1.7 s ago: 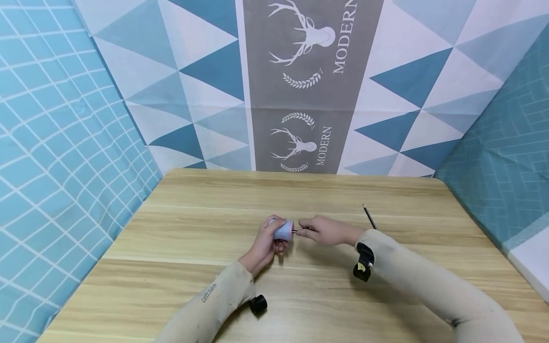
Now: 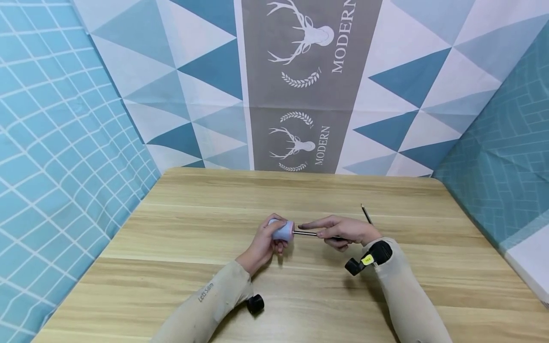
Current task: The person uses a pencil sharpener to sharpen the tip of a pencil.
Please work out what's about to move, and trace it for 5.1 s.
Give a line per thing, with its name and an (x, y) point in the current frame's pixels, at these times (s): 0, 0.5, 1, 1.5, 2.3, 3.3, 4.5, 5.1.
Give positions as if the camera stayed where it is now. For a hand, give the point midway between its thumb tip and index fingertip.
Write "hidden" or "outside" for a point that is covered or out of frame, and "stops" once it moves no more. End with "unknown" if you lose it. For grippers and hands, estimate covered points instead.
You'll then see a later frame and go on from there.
lavender and pink pencil sharpener: (281, 230) (281, 229) (280, 228) (280, 228) (281, 228) (282, 228) (267, 202) (267, 196)
dark striped pencil: (319, 235) (322, 235) (324, 232) (342, 211) (385, 209) (383, 222) stops
left hand: (281, 225) (279, 224) (277, 223) (277, 223) (279, 223) (280, 223) (258, 192) (260, 193)
right hand: (304, 235) (313, 238) (319, 234) (334, 210) (378, 208) (377, 223) (379, 211) (366, 206)

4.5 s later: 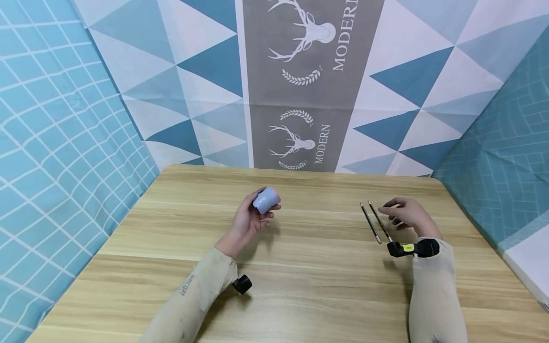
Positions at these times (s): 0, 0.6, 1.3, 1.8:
lavender and pink pencil sharpener: (267, 200) (267, 195) (265, 204) (271, 217)
left hand: (258, 191) (260, 192) (259, 205) (266, 218)
right hand: (379, 210) (366, 205) (348, 210) (330, 221)

